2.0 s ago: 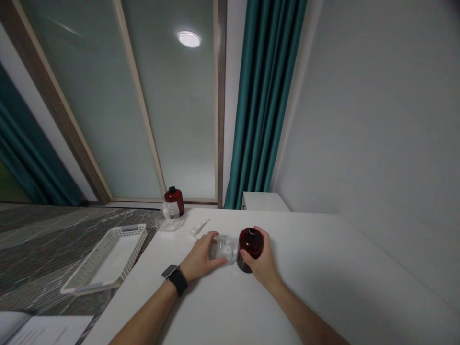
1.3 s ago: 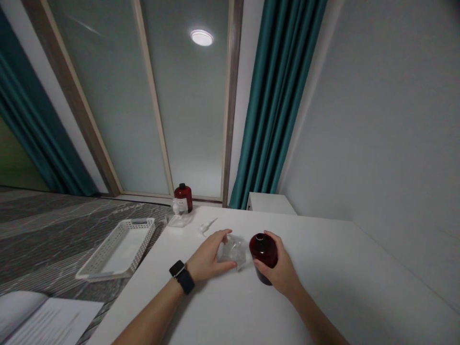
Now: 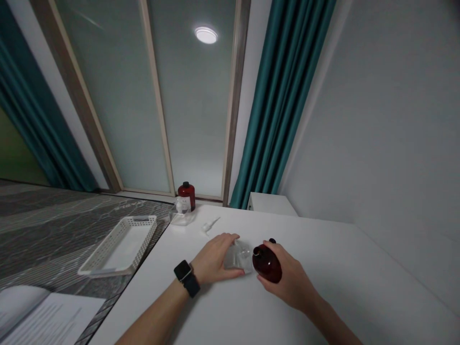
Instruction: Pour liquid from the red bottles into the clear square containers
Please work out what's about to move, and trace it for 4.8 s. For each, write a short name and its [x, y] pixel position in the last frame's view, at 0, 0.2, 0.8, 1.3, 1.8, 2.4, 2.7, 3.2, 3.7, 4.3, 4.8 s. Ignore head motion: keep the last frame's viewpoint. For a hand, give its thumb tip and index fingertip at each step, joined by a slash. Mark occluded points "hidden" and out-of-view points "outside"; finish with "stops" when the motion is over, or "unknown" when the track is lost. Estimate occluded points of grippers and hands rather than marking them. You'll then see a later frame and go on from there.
red bottle: [268, 265] [271, 269] [276, 273] [276, 273] [278, 274] [277, 272] [278, 270] [277, 267] [277, 263] stops
clear square container: [239, 258] [243, 260] [249, 268] stops
left hand: [242, 273]/[242, 240] [245, 277]/[245, 242] [250, 288]/[251, 251] [250, 291]/[248, 257] [251, 291]/[249, 257] [251, 290]/[249, 257] [251, 288]/[249, 257] [250, 286]/[248, 254] [251, 282]/[247, 253] stops
right hand: [264, 273]/[261, 243] [269, 279]/[263, 247] [276, 285]/[265, 253] [279, 287]/[265, 255] [281, 285]/[265, 255] [281, 286]/[264, 254] [280, 283]/[264, 252] [279, 280]/[263, 250] [279, 278]/[262, 246] stops

